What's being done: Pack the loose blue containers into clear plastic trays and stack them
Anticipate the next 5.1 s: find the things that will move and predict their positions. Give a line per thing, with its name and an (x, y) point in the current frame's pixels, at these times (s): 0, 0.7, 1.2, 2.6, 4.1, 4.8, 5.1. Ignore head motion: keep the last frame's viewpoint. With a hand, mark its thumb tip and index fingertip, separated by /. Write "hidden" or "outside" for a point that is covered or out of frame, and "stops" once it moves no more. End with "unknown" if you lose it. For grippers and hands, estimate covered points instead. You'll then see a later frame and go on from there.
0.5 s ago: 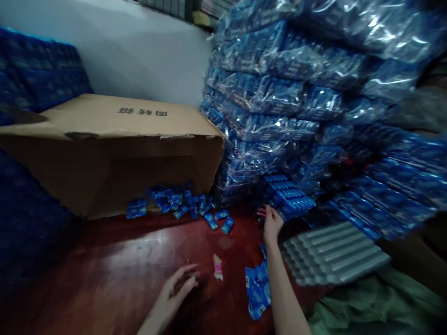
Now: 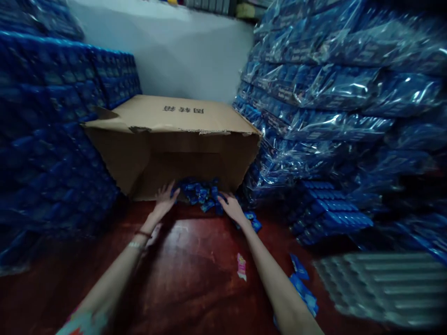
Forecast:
clear plastic tray: (388, 287) (388, 287) (388, 287) (393, 283) (191, 297) stops
small blue container: hidden hidden hidden hidden (216, 243) (212, 251) (220, 260)
bunch of loose blue containers: (199, 195) (202, 236) (195, 229) stops
left hand: (178, 190)/(174, 183) (196, 210)/(196, 204) unknown
right hand: (220, 197)/(220, 193) (217, 218)/(213, 212) (273, 234)/(273, 224) (353, 292)/(372, 278) (220, 254)/(217, 243) (208, 252)/(206, 238) (221, 250)/(218, 245)

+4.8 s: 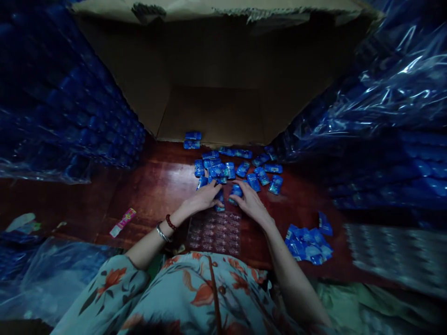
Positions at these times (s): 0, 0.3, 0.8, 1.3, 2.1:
small blue container: (219, 201) (212, 193) (206, 213) (210, 211) (210, 204)
small blue container: (235, 195) (243, 203) (236, 214) (226, 212) (223, 206)
left hand: (221, 201)/(222, 192) (209, 189)/(214, 187) (200, 215)/(206, 211) (198, 213)/(205, 213) (199, 198)/(203, 186)
right hand: (231, 195)/(231, 183) (246, 195)/(243, 191) (238, 218)/(238, 210) (234, 217)/(229, 209) (241, 195)/(241, 190)

